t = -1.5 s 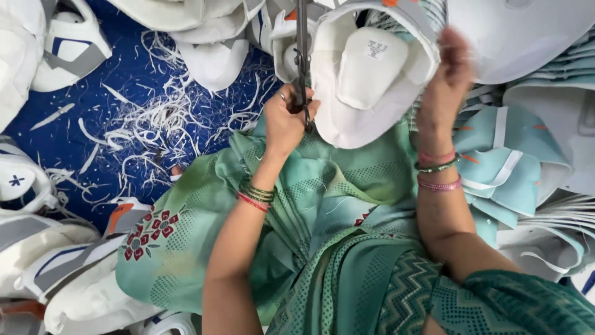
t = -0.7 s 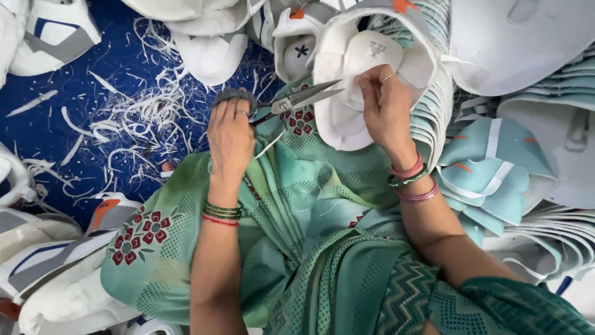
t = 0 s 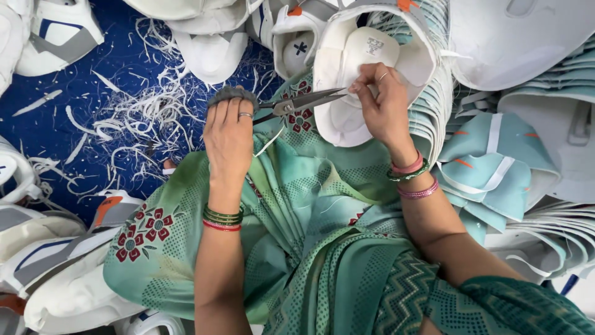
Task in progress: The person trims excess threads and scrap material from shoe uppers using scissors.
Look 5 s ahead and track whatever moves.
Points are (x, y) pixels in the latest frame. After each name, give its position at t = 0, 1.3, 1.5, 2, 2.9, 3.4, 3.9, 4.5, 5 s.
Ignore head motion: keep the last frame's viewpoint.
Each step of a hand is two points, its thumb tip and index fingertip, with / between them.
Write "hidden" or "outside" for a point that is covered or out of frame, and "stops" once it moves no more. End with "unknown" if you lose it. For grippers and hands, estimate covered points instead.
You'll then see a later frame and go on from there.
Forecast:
large metal scissors: (284, 107) (303, 118) (305, 119) (289, 70) (144, 98) hidden hidden (218, 129) (231, 139)
white shoe upper with grey and orange heel: (374, 70) (379, 69) (376, 71) (366, 70) (285, 62) (272, 93) (277, 66) (392, 0) (387, 19)
left hand: (246, 116)/(246, 100) (264, 133)/(268, 117) (268, 126)/(271, 117) (313, 114)/(290, 96) (220, 115)/(204, 115) unknown
right hand: (358, 85)/(362, 77) (380, 95)/(380, 92) (378, 95)/(377, 93) (349, 180)/(347, 176) (320, 102)/(313, 74) (341, 87)/(297, 59) (351, 63)/(306, 43) (486, 23)/outside (482, 63)/(426, 12)

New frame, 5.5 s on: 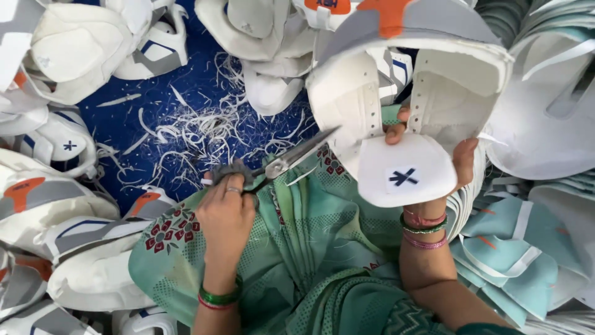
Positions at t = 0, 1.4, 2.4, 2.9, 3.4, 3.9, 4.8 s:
large metal scissors: (276, 168) (304, 183) (298, 192) (309, 184) (307, 192) (188, 153) (316, 235)
white shoe upper with grey and orange heel: (407, 98) (421, 86) (418, 98) (398, 115) (392, 119) (300, 175) (301, 147)
left hand: (244, 196)/(241, 178) (278, 208)/(269, 188) (288, 219)/(279, 191) (301, 219)/(297, 199) (310, 227)/(304, 207) (259, 180)/(241, 159) (311, 285)/(315, 251)
right hand: (480, 143)/(434, 102) (480, 120)/(433, 92) (469, 136)/(427, 97) (456, 144)/(413, 104) (457, 136)/(399, 114) (333, 221)/(351, 164) (376, 157)/(351, 135)

